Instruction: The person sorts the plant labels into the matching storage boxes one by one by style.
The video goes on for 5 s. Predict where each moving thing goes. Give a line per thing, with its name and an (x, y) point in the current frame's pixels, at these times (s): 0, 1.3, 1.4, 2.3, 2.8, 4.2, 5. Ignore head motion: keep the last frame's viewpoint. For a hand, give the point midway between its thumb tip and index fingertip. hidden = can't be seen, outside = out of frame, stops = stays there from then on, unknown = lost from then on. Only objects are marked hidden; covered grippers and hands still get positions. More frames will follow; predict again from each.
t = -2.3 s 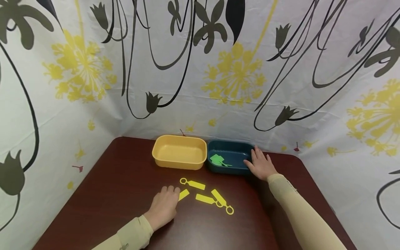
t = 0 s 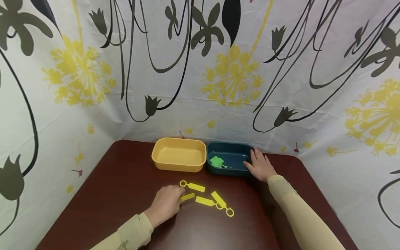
yellow ring-ended plant label: (184, 198) (179, 170) (177, 167) (175, 151) (175, 150) (173, 155) (173, 156)
left hand: (186, 200) (179, 173) (178, 170) (172, 155) stops

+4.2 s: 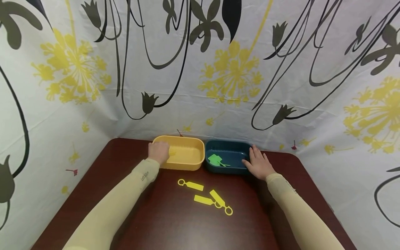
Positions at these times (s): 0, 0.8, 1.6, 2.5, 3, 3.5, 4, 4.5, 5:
left hand: (170, 152) (170, 154) (171, 152) (191, 162) (196, 175) (198, 183) (197, 188) (196, 188) (193, 188)

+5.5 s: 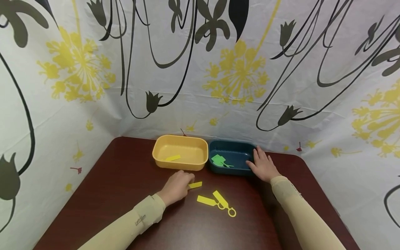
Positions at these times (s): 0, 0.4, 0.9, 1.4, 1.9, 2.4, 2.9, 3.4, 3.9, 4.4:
yellow ring-ended plant label: (194, 185) (194, 182) (194, 171) (191, 162) (188, 157) (183, 155) (182, 154) stops
left hand: (194, 187) (195, 183) (194, 172) (190, 162) (188, 157) (183, 154) (181, 154) (179, 154) (176, 152) (175, 152)

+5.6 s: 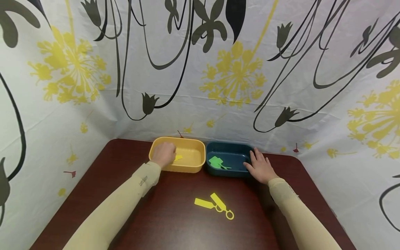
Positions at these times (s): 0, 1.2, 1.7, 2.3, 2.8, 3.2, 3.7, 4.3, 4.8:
left hand: (176, 154) (190, 155) (198, 157) (214, 175) (215, 185) (215, 193) (214, 197) stops

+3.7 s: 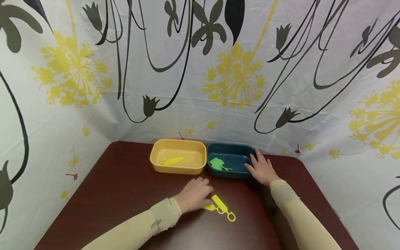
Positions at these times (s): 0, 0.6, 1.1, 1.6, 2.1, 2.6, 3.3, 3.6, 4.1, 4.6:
yellow ring-ended plant label: (209, 207) (209, 207) (208, 205) (210, 204) (213, 205) (213, 204) (213, 204) (212, 205) (212, 204) (209, 199)

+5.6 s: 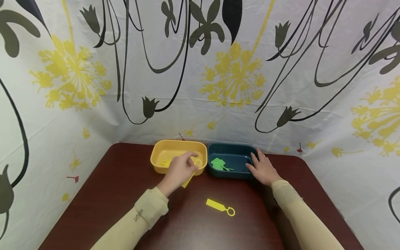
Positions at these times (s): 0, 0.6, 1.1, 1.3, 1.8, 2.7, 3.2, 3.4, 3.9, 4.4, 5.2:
yellow ring-ended plant label: (191, 176) (187, 166) (186, 160) (185, 158) (185, 158) (182, 155) (181, 156) (181, 156) (180, 158) (180, 159) (180, 162)
left hand: (203, 162) (196, 152) (193, 146) (192, 145) (193, 144) (193, 142) (192, 143) (191, 144) (190, 147) (188, 151) (187, 148)

